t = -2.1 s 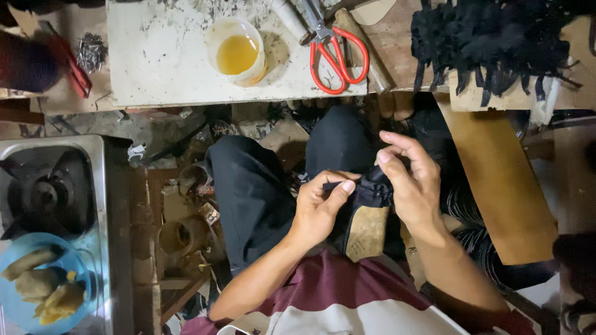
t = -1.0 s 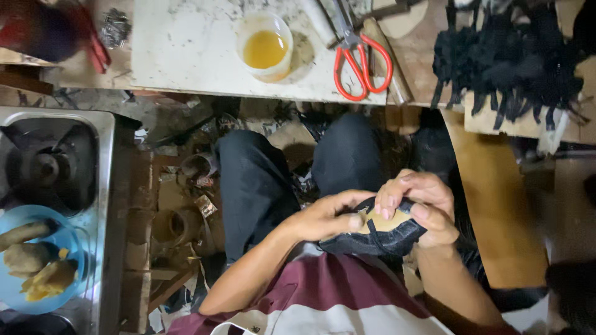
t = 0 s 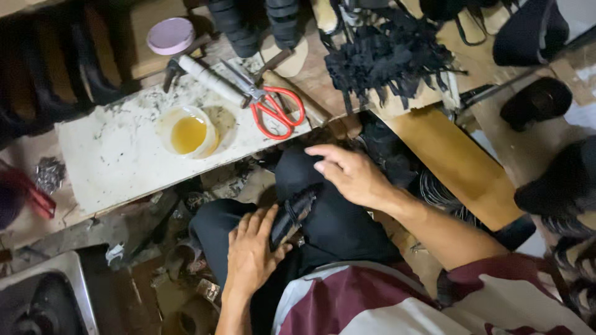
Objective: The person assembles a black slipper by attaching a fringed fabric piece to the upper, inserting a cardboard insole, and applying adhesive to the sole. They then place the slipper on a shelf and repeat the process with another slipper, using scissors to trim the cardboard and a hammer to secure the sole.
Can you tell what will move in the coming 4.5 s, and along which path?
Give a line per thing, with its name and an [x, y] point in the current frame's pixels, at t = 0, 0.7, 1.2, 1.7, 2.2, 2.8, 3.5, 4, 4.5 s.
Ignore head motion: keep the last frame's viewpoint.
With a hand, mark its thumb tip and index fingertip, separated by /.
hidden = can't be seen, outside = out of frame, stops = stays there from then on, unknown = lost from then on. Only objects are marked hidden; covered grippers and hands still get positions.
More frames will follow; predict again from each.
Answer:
black slipper on a wooden last: [289, 219] [283, 216] [290, 214] [264, 218] stops
long brown cardboard sheet: [452, 163] [490, 155] [488, 158] [435, 234] [437, 318] [438, 167] [401, 190] [390, 179] [395, 178]
red-handled scissors: [265, 100] [265, 100] [265, 100] [265, 100] [265, 100] [265, 100] [265, 100] [281, 91] [287, 97]
left hand: [287, 247]/[273, 204] [340, 221]/[319, 189] [351, 211]/[340, 192] [319, 261]/[318, 212] outside/[253, 317] [300, 271]/[292, 225] [293, 259]/[285, 222] [279, 259]/[272, 229] [279, 257]/[265, 232]
right hand: [321, 167]/[312, 152] [462, 164]/[483, 129] [467, 156]/[473, 125] [461, 219]/[449, 207] outside [478, 140]/[494, 114] [344, 179]/[342, 161] [311, 129]/[301, 105] [300, 135]/[296, 95]

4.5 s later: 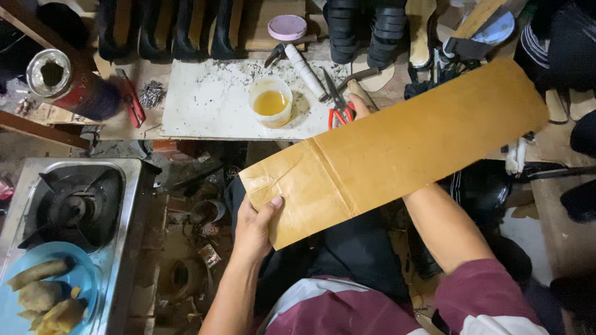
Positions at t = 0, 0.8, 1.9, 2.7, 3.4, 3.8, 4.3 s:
long brown cardboard sheet: [396, 152] [401, 142] [385, 172] [386, 173] [384, 163] [389, 168] [387, 170]
red-handled scissors: [338, 104] [387, 277] [329, 289] [327, 281] [339, 282] [323, 267] [323, 264]
left hand: [277, 201]/[275, 181] [283, 220]/[282, 193] [283, 261]/[274, 217] [291, 255]/[283, 220] [272, 225]/[273, 205] [287, 237]/[283, 208] [287, 240]/[285, 211]
right hand: [336, 122]/[345, 88] [378, 306]/[380, 258] [313, 319]/[310, 266] [312, 305]/[313, 283] [329, 306]/[316, 269] [312, 286]/[298, 259] [308, 276]/[305, 262]

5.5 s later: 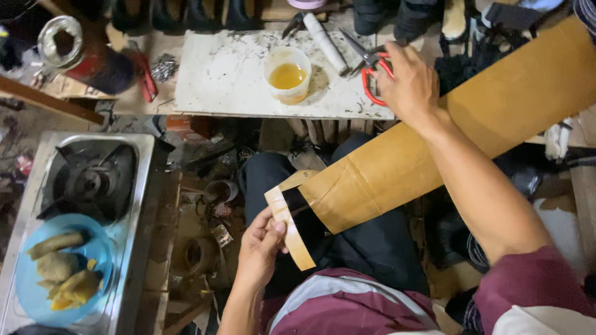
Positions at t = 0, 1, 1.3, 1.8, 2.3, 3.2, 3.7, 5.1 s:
black slipper on a wooden last: [300, 191] [300, 191] [300, 191] [300, 191] [300, 191] [333, 183] [325, 161] [334, 167]
long brown cardboard sheet: [452, 130] [517, 275] [447, 291] [447, 250] [522, 264] [494, 209] stops
narrow cardboard strip: [290, 228] [243, 210] [226, 219] [249, 218] [285, 206] [389, 192] [339, 165] [330, 173]
left hand: [282, 222]/[285, 208] [235, 206]/[239, 194] [222, 216]/[228, 209] [239, 220]/[240, 209] [276, 205]/[277, 197] [313, 210]/[301, 190] [288, 172]/[291, 159] [332, 182]/[338, 151]
right hand: [376, 74]/[386, 43] [396, 325]/[433, 303] [420, 272]/[442, 254] [493, 263]/[518, 252] [531, 230]/[558, 230] [429, 196]/[435, 186] [368, 156]/[371, 136] [361, 160]/[370, 136]

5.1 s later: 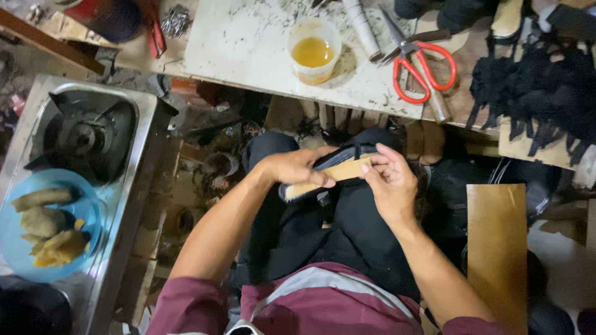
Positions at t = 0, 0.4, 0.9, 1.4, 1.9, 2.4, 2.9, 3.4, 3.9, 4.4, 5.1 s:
black slipper on a wooden last: [335, 166] [351, 187] [292, 208] [230, 218] [231, 208] [258, 188] [284, 210] [282, 197] [278, 183] [228, 171] [239, 213]
narrow cardboard strip: [331, 176] [345, 204] [298, 213] [262, 217] [266, 211] [291, 200] [309, 215] [304, 205] [302, 185] [275, 185] [285, 200]
left hand: [331, 187]/[342, 153] [345, 225]/[339, 170] [291, 231]/[295, 185] [233, 213]/[253, 181] [239, 212]/[252, 173] [272, 204]/[272, 162] [293, 213]/[296, 173] [280, 199]/[291, 164] [279, 183]/[280, 154] [214, 175]/[243, 156] [236, 209]/[268, 179]
right hand: [366, 167]/[380, 144] [345, 190]/[406, 141] [344, 159]/[350, 129] [272, 78]/[286, 40] [282, 70]/[298, 45] [297, 177]/[284, 158] [312, 184]/[299, 166] [320, 174]/[309, 153] [300, 244]/[290, 222] [304, 229]/[312, 158] [285, 75]/[296, 36]

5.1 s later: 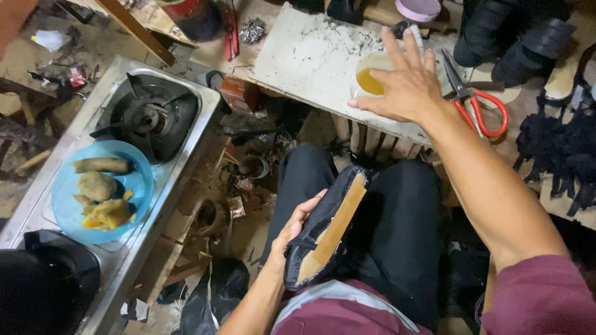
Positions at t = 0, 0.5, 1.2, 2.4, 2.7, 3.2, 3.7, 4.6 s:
black slipper on a wooden last: [326, 228] [325, 204] [349, 215] [353, 212] [354, 214] [351, 223] [342, 225] [355, 86]
narrow cardboard strip: [339, 221] [336, 196] [363, 206] [368, 204] [366, 207] [367, 224] [350, 227] hidden
left hand: [295, 221]/[322, 198] [294, 204]/[315, 173] [318, 216]/[339, 183] [335, 214]/[342, 184] [333, 210]/[345, 185] [325, 211]/[352, 193] [286, 189]/[352, 197] [341, 152]/[345, 130]
right hand: [354, 107]/[370, 74] [375, 168]/[369, 166] [368, 242]/[354, 228] [353, 248]/[349, 229] [356, 250]/[351, 230] [379, 252]/[378, 217] [411, 268]/[404, 199] [389, 178]/[421, 118]

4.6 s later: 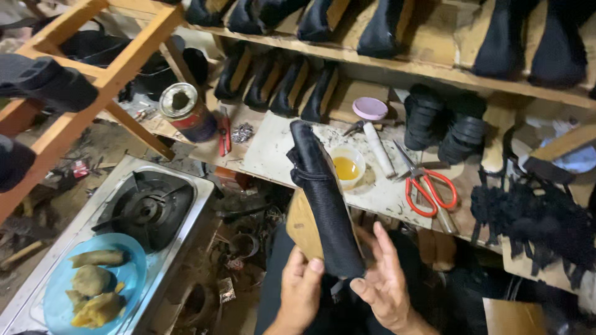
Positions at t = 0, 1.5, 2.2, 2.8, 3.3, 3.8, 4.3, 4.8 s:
round pink lid: [370, 108] [370, 108] [362, 102] [348, 164] [348, 157] [343, 169] [336, 174] [340, 171]
left hand: [315, 258]/[318, 234] outside [304, 205]/[302, 203] [303, 213]/[301, 210] [330, 207]/[312, 178] [337, 181]/[321, 146] [342, 192]/[324, 160] [352, 201]/[324, 164]
right hand: [357, 283]/[378, 224] [353, 254]/[354, 243] [340, 84]/[355, 63] [332, 161]/[329, 129] [328, 163]/[331, 131] [330, 168]/[323, 138] [335, 193]/[340, 152] [352, 216]/[351, 203]

